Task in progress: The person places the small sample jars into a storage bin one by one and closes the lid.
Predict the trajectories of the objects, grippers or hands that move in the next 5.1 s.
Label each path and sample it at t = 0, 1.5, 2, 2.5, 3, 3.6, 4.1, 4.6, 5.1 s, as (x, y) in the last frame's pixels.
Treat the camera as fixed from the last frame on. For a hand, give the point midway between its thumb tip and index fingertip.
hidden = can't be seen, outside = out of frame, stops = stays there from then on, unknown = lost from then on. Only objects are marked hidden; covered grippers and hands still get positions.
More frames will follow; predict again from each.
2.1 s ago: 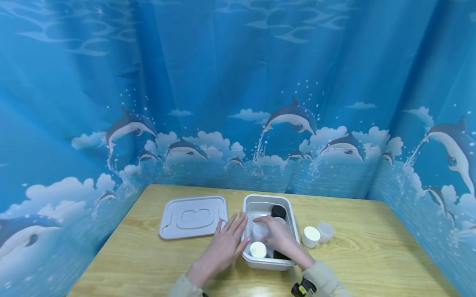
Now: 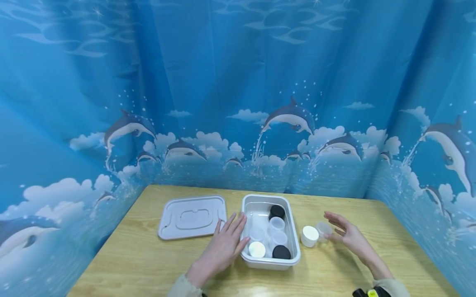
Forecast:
translucent sample jar: (323, 231) (301, 211) (275, 212) (263, 214) (259, 219) stops
right hand: (324, 223) (302, 207) (275, 210) (262, 212) (258, 218) (258, 219) (276, 211) (304, 214) (307, 235)

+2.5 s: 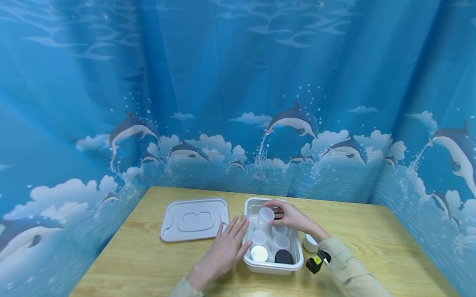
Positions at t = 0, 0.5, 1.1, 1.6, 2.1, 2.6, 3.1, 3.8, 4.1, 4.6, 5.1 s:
translucent sample jar: (266, 217) (261, 223) (259, 225) stops
white sample jar: (310, 243) (310, 243) (310, 243) (310, 243) (310, 243) (313, 241) (310, 225) (292, 207) (278, 206) (267, 209) (264, 212)
right hand: (265, 215) (261, 221) (261, 223) (278, 214) (307, 218) (310, 239) (308, 224) (290, 205) (276, 204) (265, 208) (261, 211)

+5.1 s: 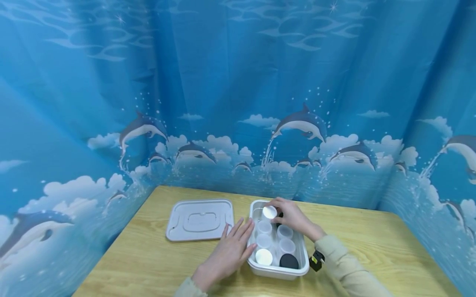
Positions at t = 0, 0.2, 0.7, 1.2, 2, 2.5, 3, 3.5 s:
right hand: (267, 214) (266, 215) (265, 218) (269, 216) (245, 204) (227, 205) (228, 206) (229, 210)

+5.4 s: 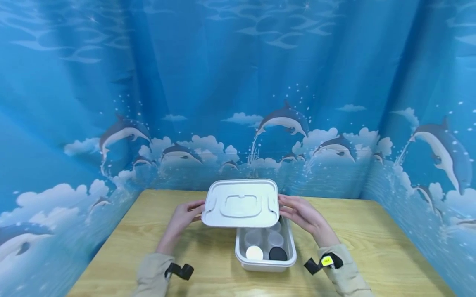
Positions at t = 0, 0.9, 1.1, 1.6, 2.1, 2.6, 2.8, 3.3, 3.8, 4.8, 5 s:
white storage bin lid: (241, 204) (252, 203) (251, 199) (250, 196) (252, 200) (256, 210) (257, 210) (260, 199) (263, 193) (262, 202) (261, 203)
left hand: (207, 203) (216, 197) (221, 198) (228, 198) (224, 197) (228, 199) stops
right hand: (279, 197) (284, 206) (282, 207) (275, 211) (286, 200) (285, 203) (285, 204) (290, 196) stops

